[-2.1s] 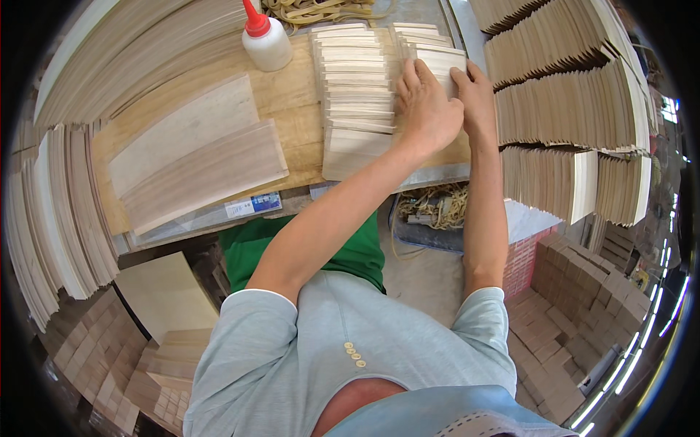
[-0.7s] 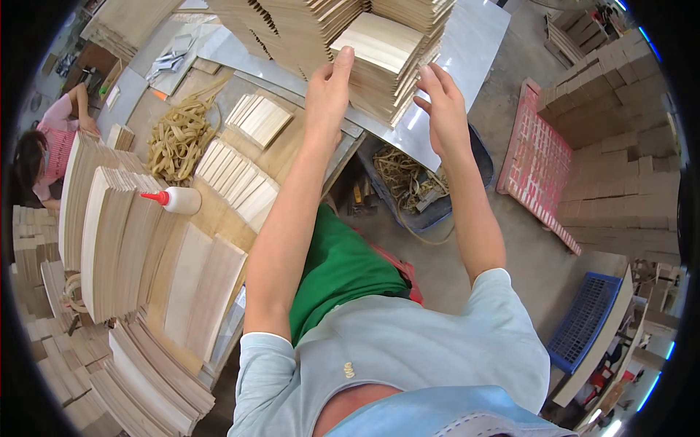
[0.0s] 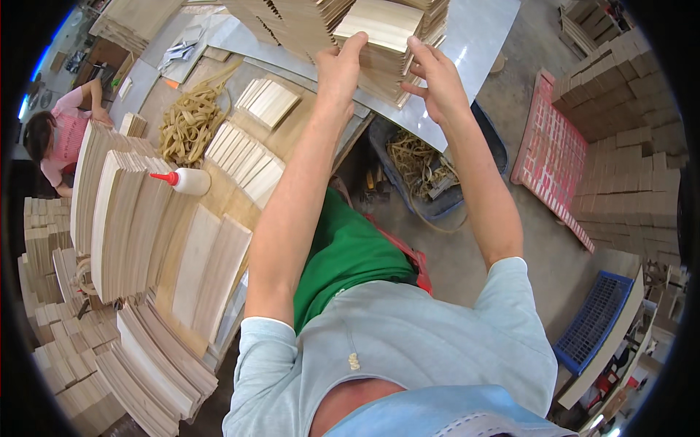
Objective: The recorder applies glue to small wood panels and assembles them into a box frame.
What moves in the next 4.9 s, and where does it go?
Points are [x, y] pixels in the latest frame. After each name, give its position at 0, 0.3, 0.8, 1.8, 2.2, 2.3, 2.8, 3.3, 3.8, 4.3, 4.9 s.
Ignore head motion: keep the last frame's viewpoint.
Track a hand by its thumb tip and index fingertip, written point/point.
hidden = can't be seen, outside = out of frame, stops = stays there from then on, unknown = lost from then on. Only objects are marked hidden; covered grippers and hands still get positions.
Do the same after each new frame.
stack of small wood panels: [378, 35] [384, 40] [363, 129] [320, 160] [327, 176] [323, 168] [303, 126] [292, 114] [276, 103] [280, 103] [283, 104]
left hand: [365, 36]/[354, 48] [368, 43]/[352, 49] [359, 169]/[321, 108] [337, 214]/[366, 200] [334, 205]/[300, 154] [340, 200]/[294, 154] [332, 146]/[281, 137] [323, 131]/[280, 131] [301, 107]/[269, 120] [300, 104]/[272, 123] [305, 105]/[275, 125]
right hand: [415, 37]/[410, 46] [420, 47]/[419, 48] [416, 138]/[391, 107] [359, 153]/[342, 148] [364, 184]/[350, 115] [362, 169]/[358, 114] [327, 121]/[333, 105] [319, 107]/[329, 95] [293, 83]/[305, 86] [293, 82]/[306, 85] [300, 84]/[311, 85]

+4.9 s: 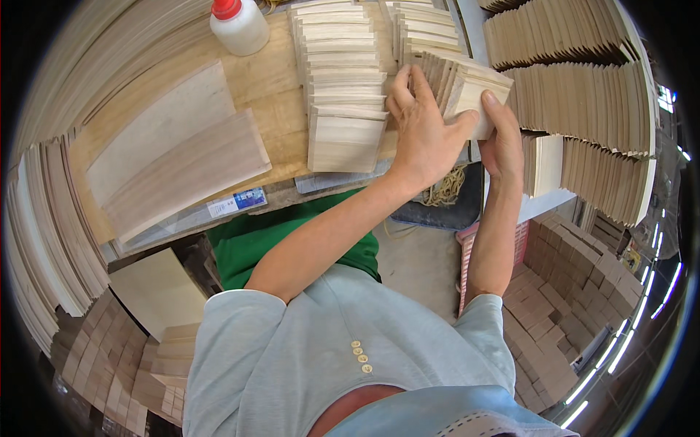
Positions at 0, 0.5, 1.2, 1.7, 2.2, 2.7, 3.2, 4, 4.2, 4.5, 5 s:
stack of small wood panels: [465, 93] [463, 106] [465, 114] [464, 119] [463, 124] [462, 126] [444, 182] [538, 189] [540, 184] [534, 209] [534, 209]
left hand: [474, 118]/[409, 73] [468, 134]/[414, 87] [465, 140]/[418, 93] [459, 147]/[415, 95] [459, 152]/[416, 99] [453, 154]/[419, 101] [432, 210]/[422, 151] [324, 255]/[330, 226] [304, 261]/[305, 232] [242, 230]/[236, 204] [241, 247]/[242, 228]
right hand: [489, 92]/[475, 83] [485, 105]/[474, 95] [481, 115]/[474, 101] [478, 122]/[471, 108] [478, 124]/[471, 111] [475, 125]/[472, 111] [465, 205]/[474, 171] [549, 198]/[540, 198] [552, 201]/[541, 202] [548, 237]/[551, 224] [270, 36]/outside

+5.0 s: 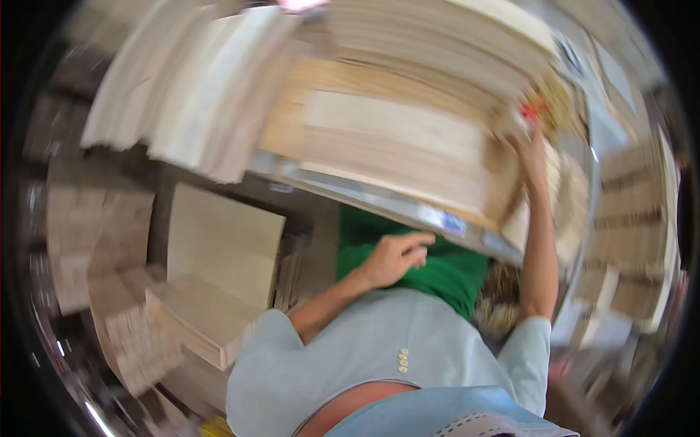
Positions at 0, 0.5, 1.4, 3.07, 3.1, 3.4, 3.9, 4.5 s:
white glue bottle with red nozzle: [516, 122] [530, 118] [572, 234] [572, 132] [572, 133] [575, 134] [589, 149] [582, 153]
left hand: [422, 251]/[430, 239] [408, 222]/[412, 200] [541, 250]/[548, 197] unknown
right hand: [512, 137]/[527, 119] [510, 127]/[522, 115] [576, 254]/[575, 228] [575, 141]/[578, 135] [575, 141]/[578, 135] [576, 142]/[581, 137] [589, 156]/[599, 153] [582, 163]/[590, 160]

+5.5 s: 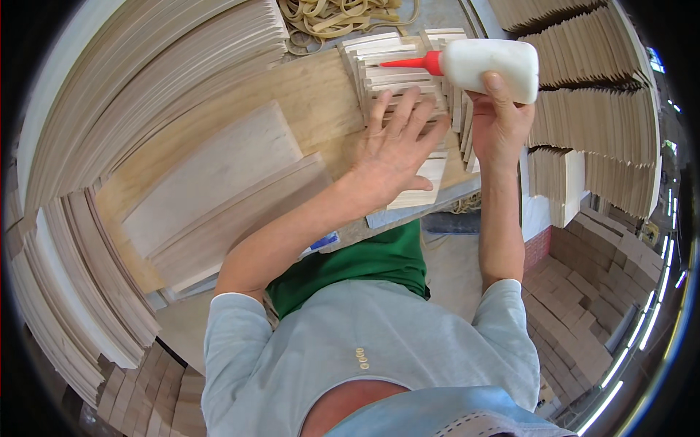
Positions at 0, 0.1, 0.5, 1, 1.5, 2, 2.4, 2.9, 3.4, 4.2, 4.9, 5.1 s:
white glue bottle with red nozzle: [485, 69] [472, 66] [480, 70] [519, 95] [477, 83] [486, 84] [521, 104] [468, 98] [519, 110] [471, 113] [515, 135] [483, 132]
left hand: [425, 187]/[443, 129] [425, 187]/[443, 143] [423, 188]/[439, 155] [423, 184]/[439, 160] [414, 181]/[430, 170] stops
right hand: [490, 75]/[502, 54] [476, 72]/[491, 52] [481, 77]/[502, 59] [523, 97]/[534, 83] [477, 90]/[494, 70] [484, 92]/[502, 72] [520, 109]/[534, 91] [465, 108]/[487, 85] [517, 112]/[538, 100] [470, 123]/[489, 102] [515, 142]/[530, 121] [481, 143]/[503, 118]

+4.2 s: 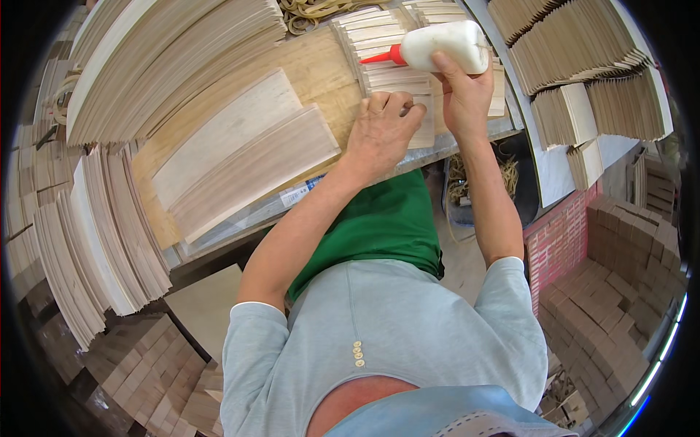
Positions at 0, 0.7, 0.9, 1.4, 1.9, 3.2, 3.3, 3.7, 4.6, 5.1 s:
white glue bottle with red nozzle: [440, 48] [488, 60] [454, 62] [490, 66] [462, 80] [462, 97] [458, 96] [499, 102] [518, 30] outside
left hand: [411, 126]/[419, 114] [413, 126]/[420, 114] [410, 126]/[420, 114] [410, 126]/[419, 114] [418, 151]/[423, 115] [419, 149]/[422, 114] [419, 149]/[422, 113] [418, 149]/[421, 112] [488, 113]/[498, 72] [490, 120]/[500, 80]
right hand: [437, 54]/[457, 38] [486, 63]/[503, 49] [451, 68]/[473, 49] [485, 69]/[507, 55] [464, 85]/[480, 64] [460, 108]/[482, 82] [454, 107]/[478, 83] [494, 107]/[519, 90] [519, 33]/[535, 24] outside

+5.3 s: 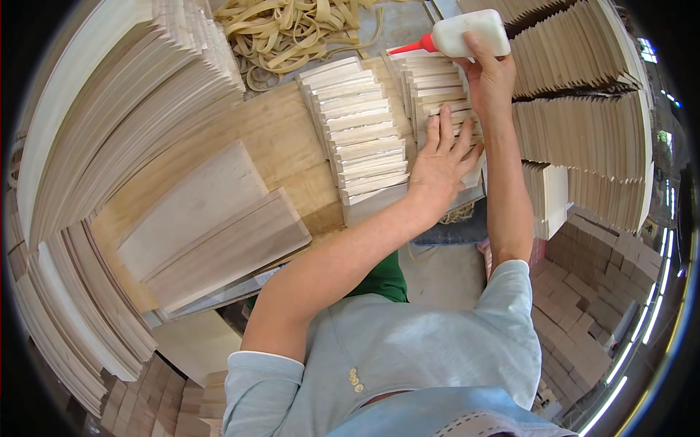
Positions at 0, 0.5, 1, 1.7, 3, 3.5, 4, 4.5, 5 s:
white glue bottle with red nozzle: [466, 35] [465, 33] [483, 34] [498, 69] [518, 91] [496, 86] [517, 91] [510, 106] [504, 103]
right hand: [471, 36]/[475, 25] [469, 36]/[474, 24] [482, 35]/[495, 24] [503, 72]/[510, 59] [518, 93]/[536, 83] [498, 92]/[512, 79] [512, 93]/[534, 85] [512, 112]/[528, 97] [503, 108]/[521, 95]

